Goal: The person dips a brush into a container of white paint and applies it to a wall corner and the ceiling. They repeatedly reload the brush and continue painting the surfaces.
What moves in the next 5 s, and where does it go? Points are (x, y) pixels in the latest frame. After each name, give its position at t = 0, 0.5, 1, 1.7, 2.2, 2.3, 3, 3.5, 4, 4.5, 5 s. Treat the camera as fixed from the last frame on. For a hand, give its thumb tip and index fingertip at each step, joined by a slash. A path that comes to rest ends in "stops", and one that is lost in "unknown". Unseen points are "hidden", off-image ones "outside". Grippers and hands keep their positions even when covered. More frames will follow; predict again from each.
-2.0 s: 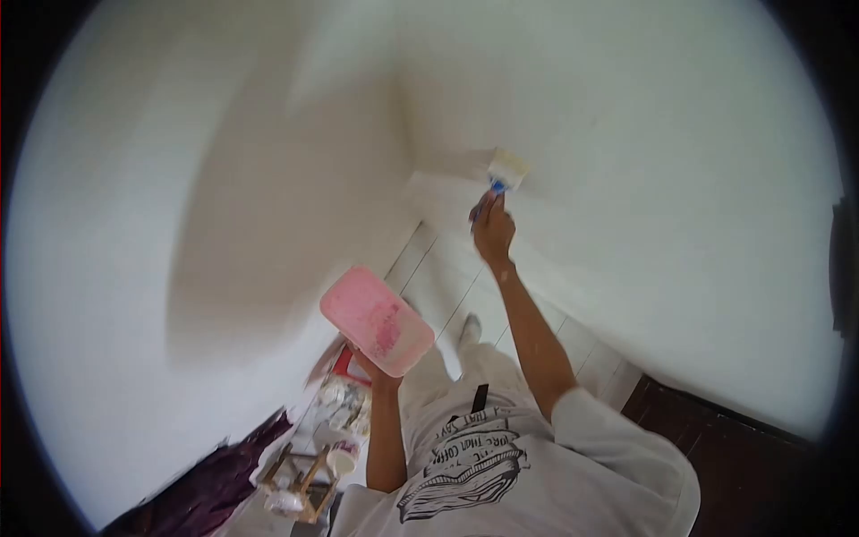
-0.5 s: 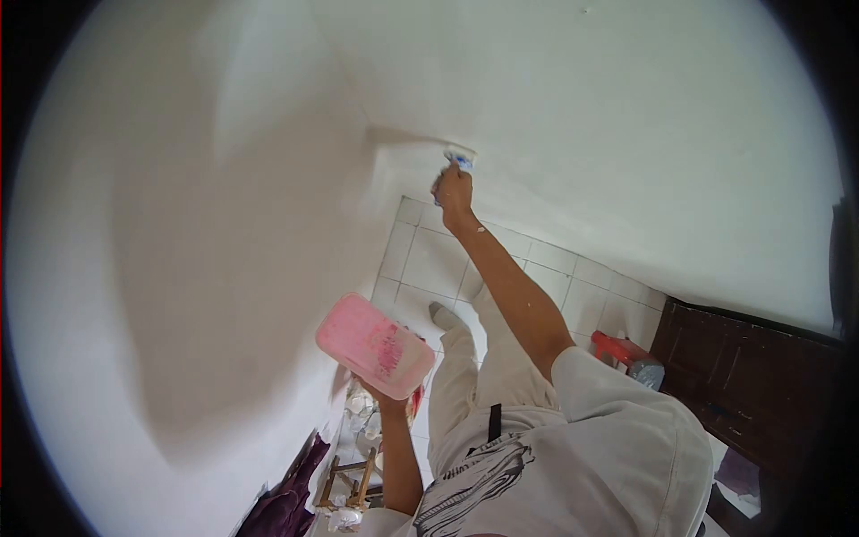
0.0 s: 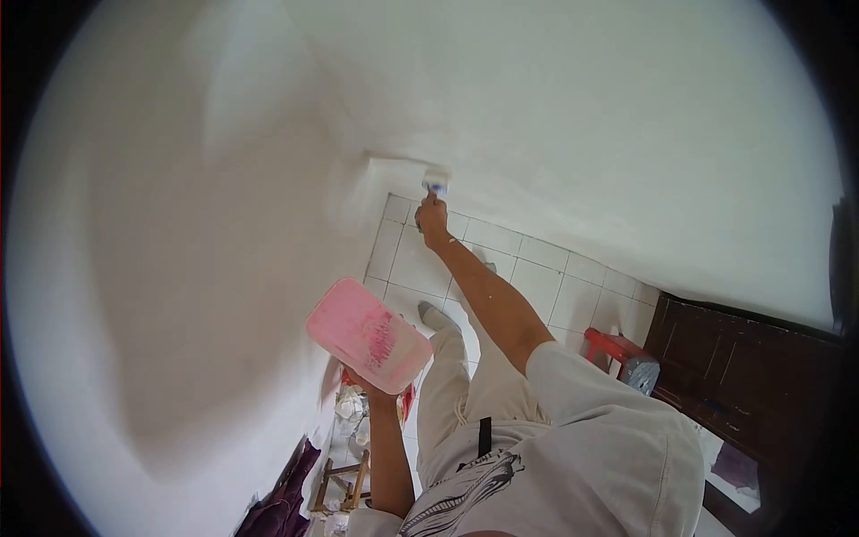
blue-handled paintbrush: (434, 188) (443, 165) (532, 302) (700, 411) (685, 424) (687, 425) (684, 427) (697, 429) (680, 436) (674, 425) (642, 415)
pink plastic paint container: (369, 336) (358, 329) (353, 343) (621, 370) (638, 379) (630, 382) (633, 383) (643, 386) (638, 388) (623, 390) (563, 400)
left hand: (337, 349)/(364, 319) (327, 341)/(357, 307) (345, 348)/(378, 308) (588, 392)/(622, 346) (610, 416)/(617, 369) (608, 417)/(616, 369) (606, 423)/(617, 369) (619, 418)/(628, 369) (615, 419)/(624, 374) (597, 420)/(616, 372) (539, 429)/(554, 391)
right hand: (434, 184)/(424, 202) (439, 170)/(430, 190) (528, 325)/(528, 331) (708, 421)/(712, 409) (697, 427)/(694, 416) (699, 429)/(696, 418) (693, 432)/(692, 421) (708, 429)/(706, 422) (691, 432)/(693, 427) (682, 433)/(678, 423) (654, 421)/(643, 421)

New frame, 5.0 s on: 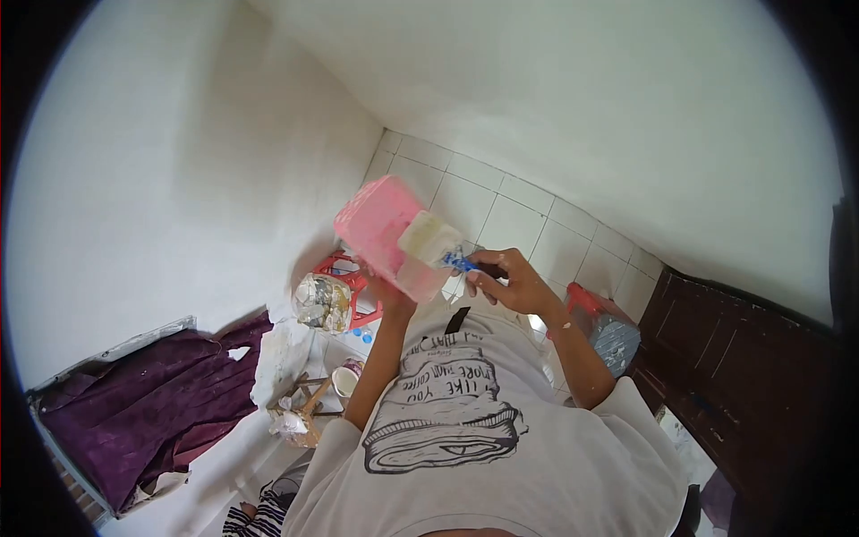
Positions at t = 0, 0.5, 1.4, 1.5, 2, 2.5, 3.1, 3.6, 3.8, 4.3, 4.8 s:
blue-handled paintbrush: (454, 256) (372, 192) (322, 45) (330, 53) (338, 61) (365, 78) (378, 92) (362, 100) (324, 53) (365, 81) (373, 108)
pink plastic paint container: (393, 238) (299, 254) (276, 226) stops
left hand: (357, 253)/(383, 224) (271, 275)/(295, 240) (251, 234)/(270, 218) (255, 233)/(275, 216) unknown
right hand: (473, 272)/(464, 273) (374, 203)/(376, 212) (314, 56)/(315, 63) (321, 64)/(321, 70) (334, 70)/(334, 77) (359, 83)/(350, 97) (371, 94)/(364, 110) (362, 94)/(353, 111) (319, 64)/(316, 79) (359, 89)/(356, 99) (369, 111)/(363, 126)

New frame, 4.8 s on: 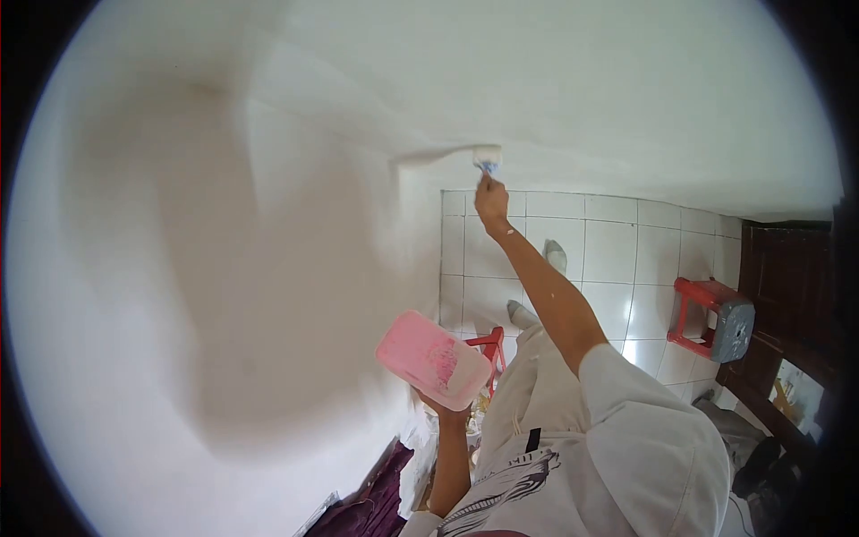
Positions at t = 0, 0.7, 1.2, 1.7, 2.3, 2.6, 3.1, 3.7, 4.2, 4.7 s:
blue-handled paintbrush: (486, 168) (481, 138) (458, 165) (447, 182) (469, 156) (469, 63) (433, 102) (476, 137) (455, 145) (467, 143)
left hand: (425, 372)/(425, 347) (407, 366)/(431, 339) (404, 373)/(425, 339) (399, 379)/(419, 339) (402, 379)/(419, 341) (398, 381)/(416, 342) (398, 367)/(426, 334) (398, 359)/(431, 332) unknown
right hand: (485, 173)/(479, 194) (486, 157)/(481, 185) (454, 174)/(452, 193) (436, 173)/(440, 185) (459, 139)/(459, 158) (462, 79)/(453, 122) (435, 116)/(432, 143) (469, 150)/(465, 165) (461, 156)/(456, 170) (463, 152)/(461, 172)

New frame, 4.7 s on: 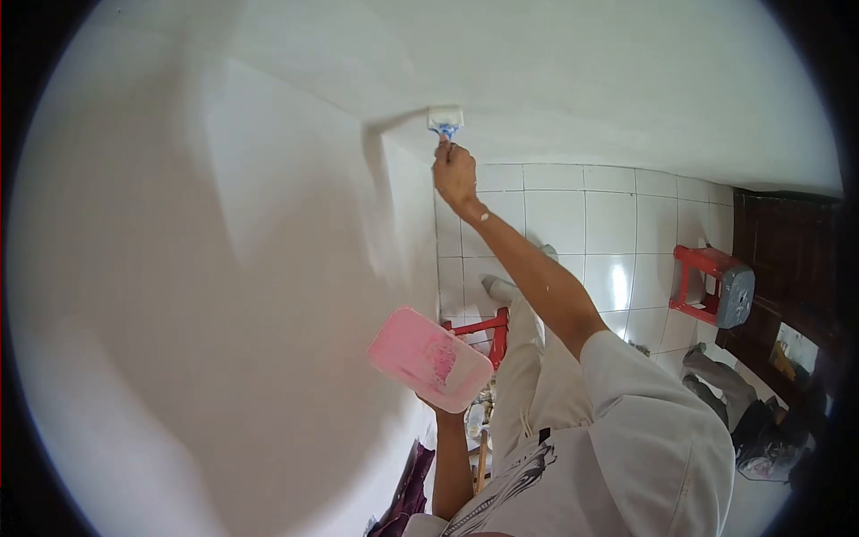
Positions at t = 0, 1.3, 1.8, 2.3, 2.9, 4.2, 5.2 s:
blue-handled paintbrush: (446, 130) (355, 215) hidden (825, 359) (787, 431) (760, 447) (801, 396)
pink plastic paint container: (431, 360) (409, 387) (636, 414) (712, 380) (704, 362) (707, 389) (712, 341)
left hand: (403, 365)/(435, 334) (385, 399)/(414, 356) (634, 423)/(704, 344) (704, 392)/(740, 344) (663, 432)/(672, 369) (669, 457)/(668, 396) (679, 406)/(694, 343)
right hand: (443, 141)/(442, 162) (389, 272)/(412, 292) (811, 391)/(802, 386) (816, 376)/(818, 368) (801, 423)/(804, 414) (777, 437)/(776, 431) (805, 397)/(806, 386)

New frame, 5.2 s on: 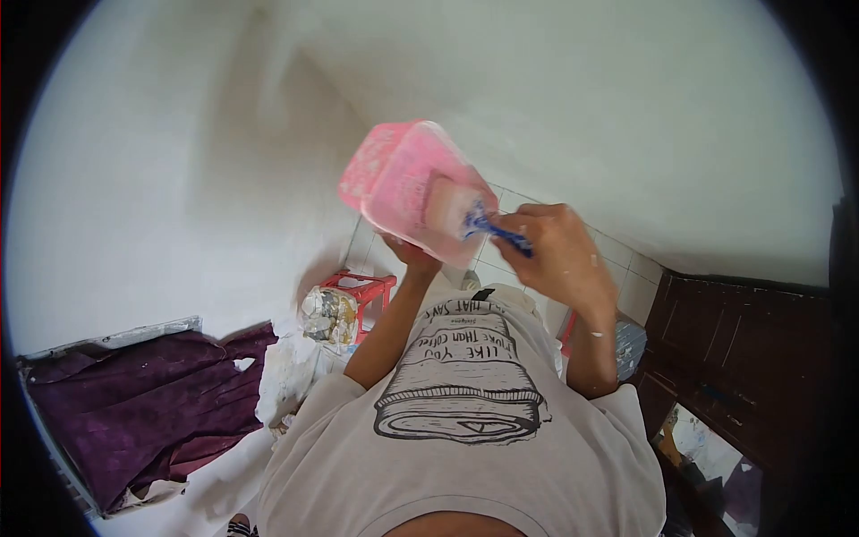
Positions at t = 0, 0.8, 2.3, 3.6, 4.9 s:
blue-handled paintbrush: (478, 220) (447, 225) (346, 98) (364, 98) (345, 86)
pink plastic paint container: (419, 191) (416, 211) (305, 252) (292, 234) (288, 230)
left hand: (379, 224)/(401, 185) (383, 242)/(392, 204) (279, 258)/(300, 245) (266, 236)/(284, 226) (262, 230)/(278, 217)
right hand: (505, 244)/(496, 222) (479, 246)/(479, 226) (341, 106)/(340, 117) (358, 100)/(359, 111) (339, 89)/(335, 104)

